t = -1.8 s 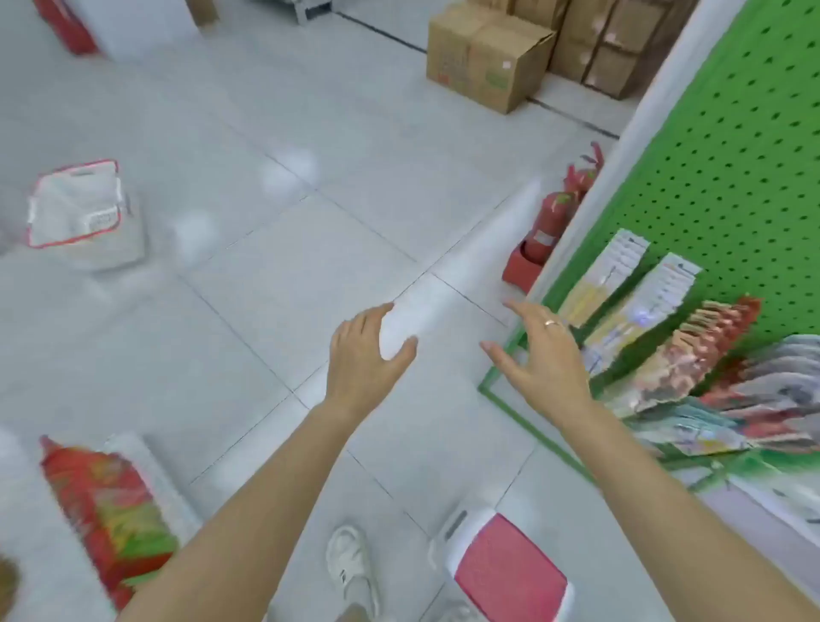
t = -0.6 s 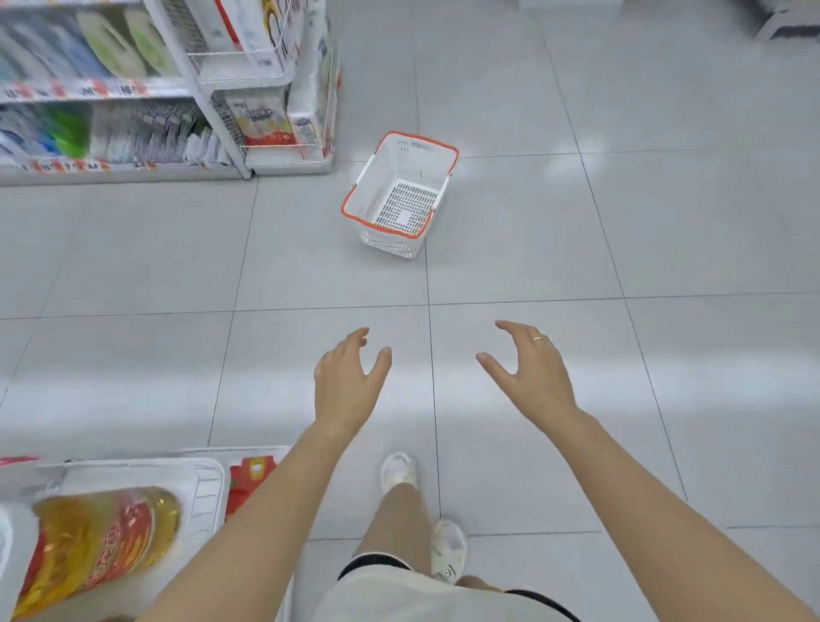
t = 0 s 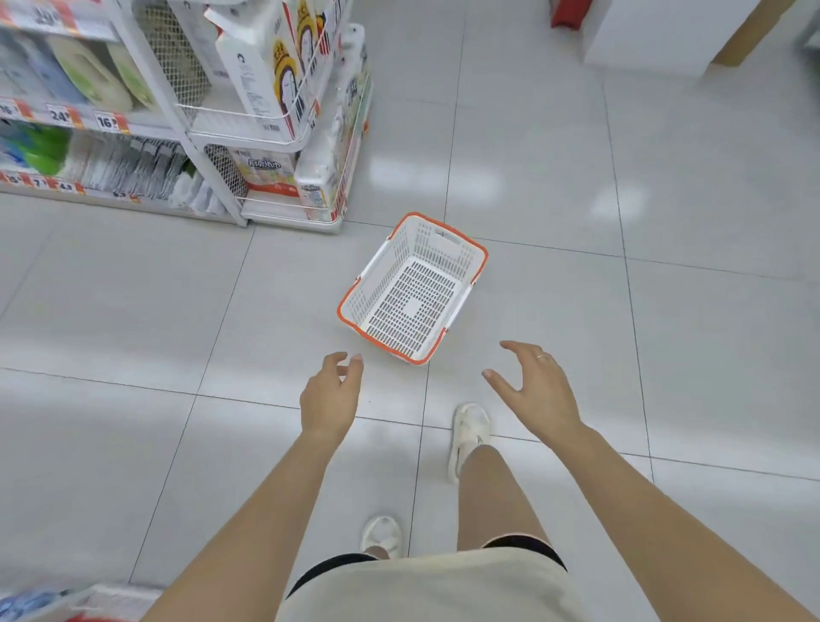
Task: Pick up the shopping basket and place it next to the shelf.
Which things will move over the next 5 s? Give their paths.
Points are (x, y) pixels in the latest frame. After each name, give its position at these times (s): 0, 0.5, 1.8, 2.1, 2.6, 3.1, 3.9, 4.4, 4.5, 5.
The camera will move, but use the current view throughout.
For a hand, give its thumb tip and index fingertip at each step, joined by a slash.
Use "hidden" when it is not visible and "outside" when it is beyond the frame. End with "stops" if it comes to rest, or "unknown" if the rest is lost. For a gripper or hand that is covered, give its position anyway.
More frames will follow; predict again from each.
white shopping basket with orange handles: (413, 290) (413, 290) (415, 270) (412, 292) (444, 484) outside outside outside outside outside
left hand: (355, 354)/(349, 354) (392, 269)/(382, 281) (399, 302)/(404, 299) (427, 349)/(434, 343) (525, 563)/(530, 557) outside outside outside outside outside
right hand: (488, 371)/(501, 344) (489, 212)/(488, 203) (437, 225)/(453, 231) (427, 240)/(451, 246) (404, 428)/(432, 405) outside outside outside outside outside

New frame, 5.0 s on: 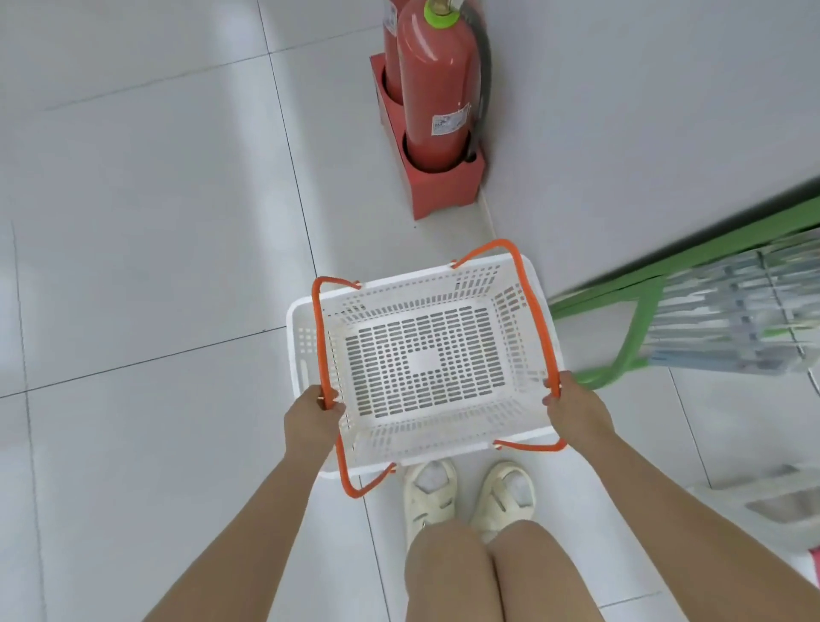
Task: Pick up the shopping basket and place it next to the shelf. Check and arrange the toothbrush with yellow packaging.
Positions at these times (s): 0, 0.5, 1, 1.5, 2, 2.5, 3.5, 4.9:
packaged yellow toothbrush: outside outside outside outside outside outside outside (732, 461)
left hand: (335, 404)/(335, 398) (382, 470)/(365, 440) outside outside outside outside outside outside/(784, 498)
right hand: (559, 399)/(552, 385) (626, 434)/(612, 390) outside unknown

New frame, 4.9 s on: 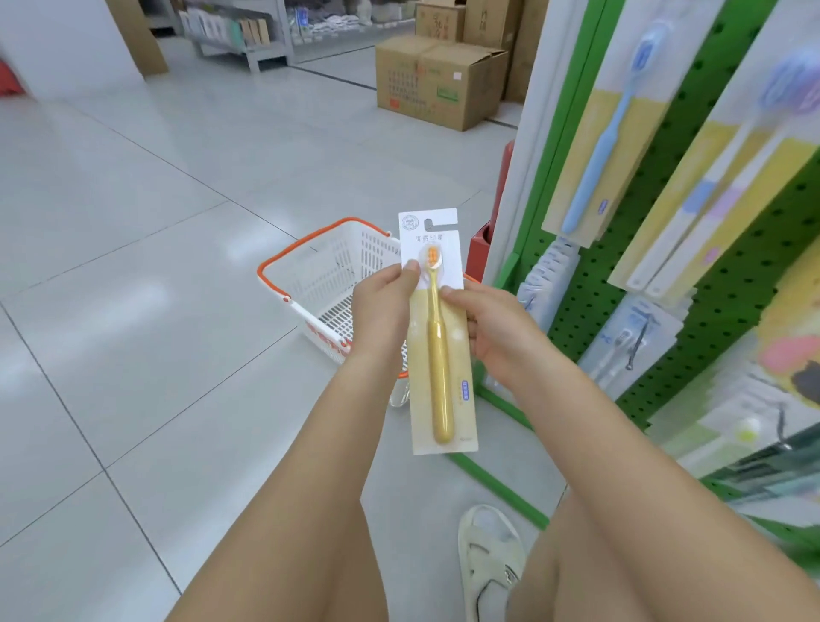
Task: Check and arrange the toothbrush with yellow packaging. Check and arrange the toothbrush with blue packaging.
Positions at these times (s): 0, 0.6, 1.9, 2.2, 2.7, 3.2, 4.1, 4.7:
packaged yellow toothbrush: (437, 333) (414, 312) (387, 281) (388, 268) (392, 283) (398, 294) (416, 309) hidden
left hand: (415, 262)/(423, 290) (400, 268)/(416, 272) (376, 249)/(382, 236) (381, 229)/(389, 223) (396, 278)/(405, 266) (390, 306)/(399, 297) (420, 283)/(433, 271) (606, 98)/(583, 60)
right hand: (439, 292)/(424, 285) (419, 282)/(404, 275) (399, 304)/(388, 300) (407, 305)/(394, 298) (377, 317)/(388, 274) (434, 297)/(428, 302) (442, 287)/(428, 291) (610, 115)/(691, 67)

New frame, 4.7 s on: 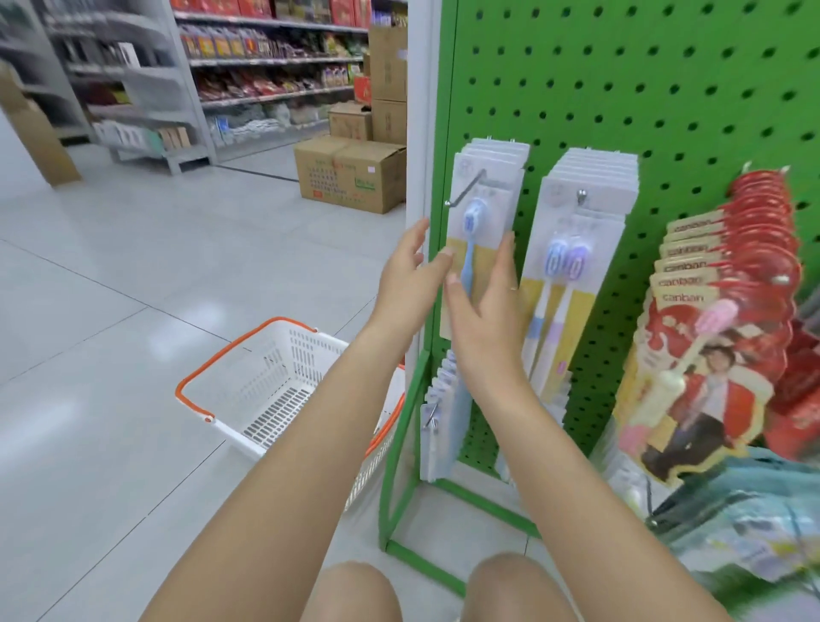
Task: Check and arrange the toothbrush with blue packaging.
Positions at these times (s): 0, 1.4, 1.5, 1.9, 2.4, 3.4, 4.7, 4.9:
packaged blue toothbrush: (471, 250) (392, 387) (388, 411) (386, 453) (377, 447) (355, 465) (332, 406) (328, 411)
left hand: (452, 250)/(433, 217) (362, 329)/(374, 333) (353, 355)/(362, 361) (358, 425)/(362, 418) (354, 418)/(353, 413) (321, 403)/(320, 395) (339, 409)/(354, 401) (341, 426)/(347, 408)
right hand: (452, 270)/(505, 229) (388, 351)/(392, 323) (372, 397)/(375, 377) (358, 451)/(370, 420) (353, 449)/(358, 418) (350, 483)/(349, 459) (379, 464)/(364, 433) (351, 470)/(362, 440)

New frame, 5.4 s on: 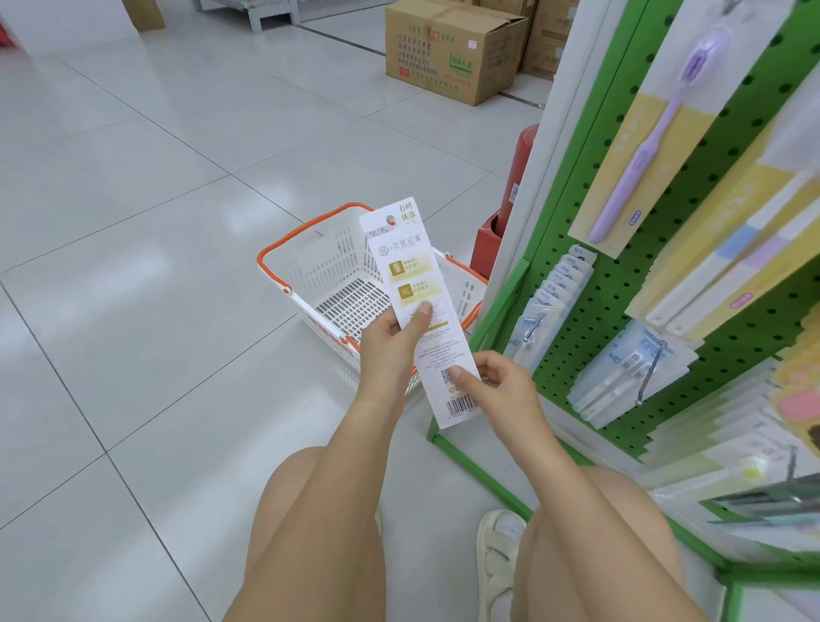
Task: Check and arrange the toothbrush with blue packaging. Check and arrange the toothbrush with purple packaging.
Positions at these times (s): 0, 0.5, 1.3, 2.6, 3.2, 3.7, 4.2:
packaged blue toothbrush: (424, 312) (428, 314) (561, 240) (615, 175) (623, 168) (627, 180) (627, 180)
packaged purple toothbrush: (653, 139) (653, 139) (653, 139) (653, 139) (653, 139) (668, 152) (636, 133)
left hand: (428, 308)/(434, 300) (420, 292)/(440, 301) (526, 186)/(533, 152) (658, 57)/(679, 64) (663, 47)/(690, 46) outside (663, 3)/outside
right hand: (449, 369)/(452, 364) (453, 359)/(463, 314) (623, 177)/(592, 222) unknown

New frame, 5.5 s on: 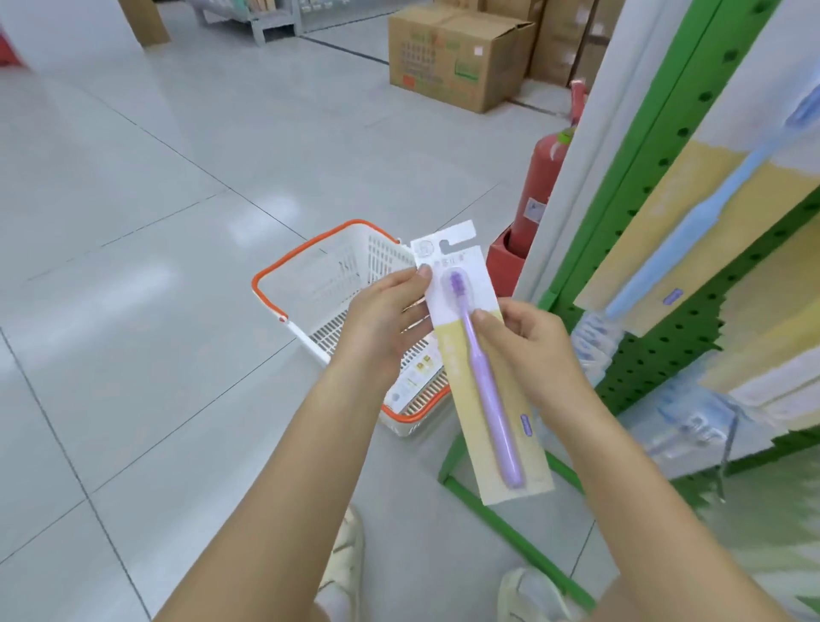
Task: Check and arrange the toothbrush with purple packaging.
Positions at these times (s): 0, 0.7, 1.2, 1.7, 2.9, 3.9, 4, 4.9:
packaged purple toothbrush: (479, 363) (459, 363) (440, 368) (413, 337) (395, 292) (372, 283) (362, 283) (371, 272)
left hand: (431, 271)/(438, 274) (416, 244)/(417, 241) (382, 251)/(379, 243) (350, 242)/(357, 243) (386, 262)/(366, 255) (403, 276)/(412, 272) (385, 282)/(395, 264) (358, 234)/(373, 247)
right hand: (472, 309)/(466, 325) (436, 360)/(442, 350) (419, 366)/(421, 351) (416, 376)/(413, 350) (446, 341)/(473, 389) (423, 361)/(421, 336) (393, 377)/(406, 337) (417, 367)/(411, 355)

